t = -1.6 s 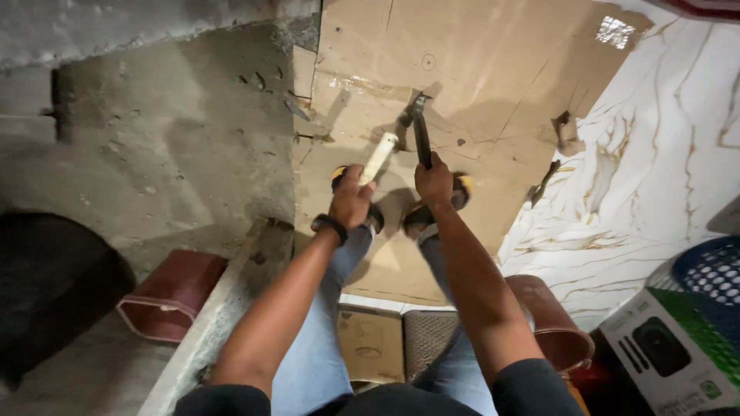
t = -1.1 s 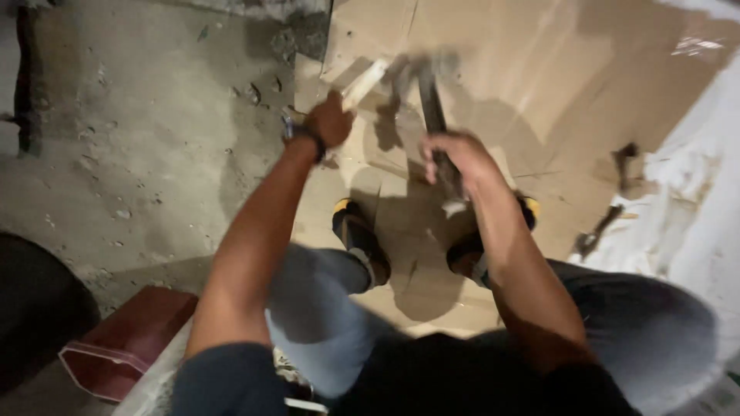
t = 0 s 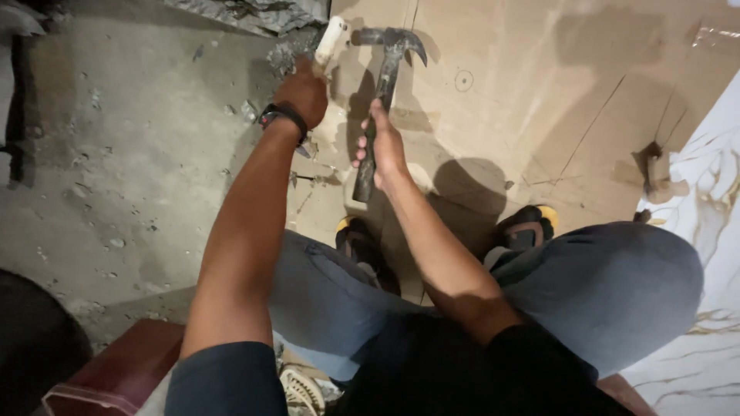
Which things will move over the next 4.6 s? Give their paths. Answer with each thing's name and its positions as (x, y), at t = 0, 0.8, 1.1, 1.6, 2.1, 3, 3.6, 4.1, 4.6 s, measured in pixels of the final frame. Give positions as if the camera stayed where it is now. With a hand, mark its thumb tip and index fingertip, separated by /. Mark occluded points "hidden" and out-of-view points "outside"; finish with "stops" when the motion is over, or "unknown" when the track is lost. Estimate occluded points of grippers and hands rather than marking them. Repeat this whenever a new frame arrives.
claw hammer with dark handle: (383, 98) (392, 112) (391, 106) (387, 100) (369, 120) (390, 138) (414, 144) (365, 120) (405, 148)
pale wooden stick: (326, 49) (336, 50) (340, 41) (347, 42) (344, 52) (344, 60) (348, 59) (349, 53) (346, 67)
left hand: (320, 83)/(304, 71) (323, 79)/(309, 70) (330, 71)/(316, 61) (339, 71)/(326, 57) (335, 82)/(323, 78) (331, 88)/(320, 76) (335, 84)/(327, 77) (333, 80)/(327, 73) (328, 87)/(322, 74)
right hand: (381, 107)/(367, 130) (387, 118)/(364, 138) (386, 114)/(363, 135) (386, 109)/(364, 132) (364, 136)/(343, 158) (378, 139)/(354, 156) (397, 143)/(370, 156) (365, 140)/(359, 141) (390, 147)/(380, 163)

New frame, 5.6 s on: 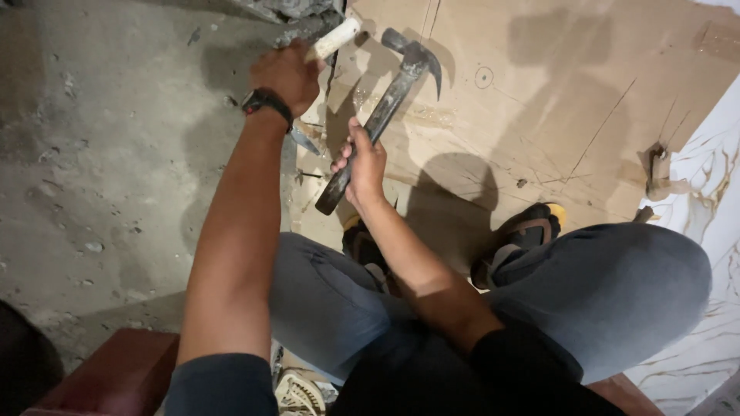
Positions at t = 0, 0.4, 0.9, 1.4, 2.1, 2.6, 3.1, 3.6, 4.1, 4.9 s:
claw hammer with dark handle: (380, 117) (362, 105) (382, 132) (357, 108) (422, 130) (433, 135) (418, 118) (360, 106) (340, 86) (330, 112)
pale wooden stick: (327, 44) (331, 38) (330, 42) (330, 43) (348, 91) (352, 53) (338, 37) (299, 26) (290, 22) (275, 28)
left hand: (314, 61)/(299, 52) (318, 51)/(297, 46) (318, 52)/(299, 52) (315, 61)/(303, 60) (335, 108)/(331, 91) (337, 80)/(336, 57) (328, 65)/(328, 45) (306, 73)/(292, 46) (261, 66)/(270, 50) (273, 60)/(272, 48)
right hand: (357, 125)/(350, 127) (336, 115)/(335, 120) (342, 129)/(337, 134) (329, 122)/(328, 124) (401, 147)/(403, 146) (422, 166)/(429, 170) (415, 143)/(435, 170) (366, 123)/(398, 116) (353, 99)/(386, 92) (340, 120)/(369, 94)

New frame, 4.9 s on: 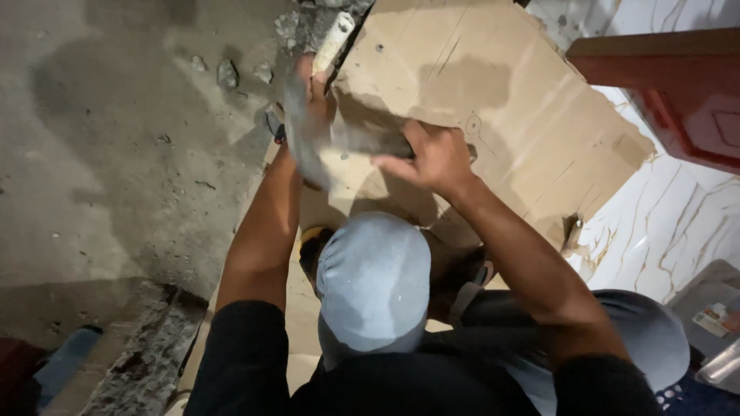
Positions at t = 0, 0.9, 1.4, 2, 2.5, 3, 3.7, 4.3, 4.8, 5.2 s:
claw hammer with dark handle: (370, 143) (392, 196) (440, 216) (448, 219) (452, 218) (465, 230) (431, 209) (466, 233) (469, 227) (468, 240)
pale wooden stick: (331, 45) (349, 102) (399, 144) (397, 132) (399, 137) (402, 143) (407, 147) (409, 145) (406, 132) (403, 138)
left hand: (321, 74)/(321, 61) (331, 128)/(331, 128) (378, 171)/(378, 153) (381, 150)/(376, 138) (384, 154)/(381, 144) (389, 161)/(384, 146) (394, 164)/(389, 151) (396, 157)/(390, 145) (394, 154)/(386, 139) (388, 156)/(380, 138)
right hand: (380, 156)/(405, 135) (400, 221)/(430, 209) (413, 235)/(414, 247) (447, 221)/(426, 227) (462, 217)/(437, 220) (462, 223)/(446, 226) (436, 204)/(422, 213) (465, 221)/(453, 224) (457, 223)/(445, 217) (461, 226)/(445, 228)

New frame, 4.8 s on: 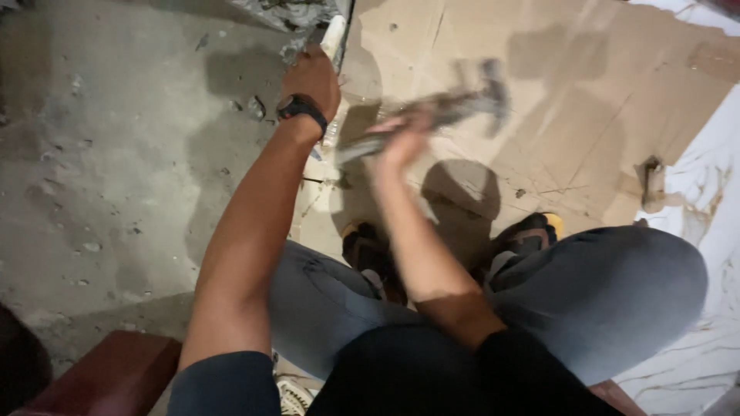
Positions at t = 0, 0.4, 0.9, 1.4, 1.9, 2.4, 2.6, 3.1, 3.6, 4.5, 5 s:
claw hammer with dark handle: (430, 118) (429, 128) (361, 117) (364, 115) (348, 128) (411, 147) (414, 144) (425, 144) (420, 141) (359, 97) (356, 92)
pale wooden stick: (330, 43) (329, 51) (334, 45) (323, 55) (326, 37) (292, 39) (292, 29) (291, 60) (301, 36) (330, 24) (320, 26)
left hand: (327, 73)/(313, 59) (321, 77)/(306, 60) (318, 77)/(307, 63) (312, 74)/(298, 67) (321, 77)/(302, 64) (287, 72)/(269, 44) (274, 52)/(270, 30) (271, 79)/(258, 61) (296, 66)/(282, 52) (324, 57)/(306, 42) (318, 57)/(299, 50)
right hand: (413, 117)/(399, 117) (416, 116)/(396, 122) (383, 121)/(373, 127) (359, 109)/(350, 126) (345, 133)/(341, 155) (406, 148)/(395, 163) (409, 144)/(401, 161) (421, 142)/(413, 157) (411, 147)/(407, 151) (357, 106)/(351, 118) (351, 89)/(340, 116)

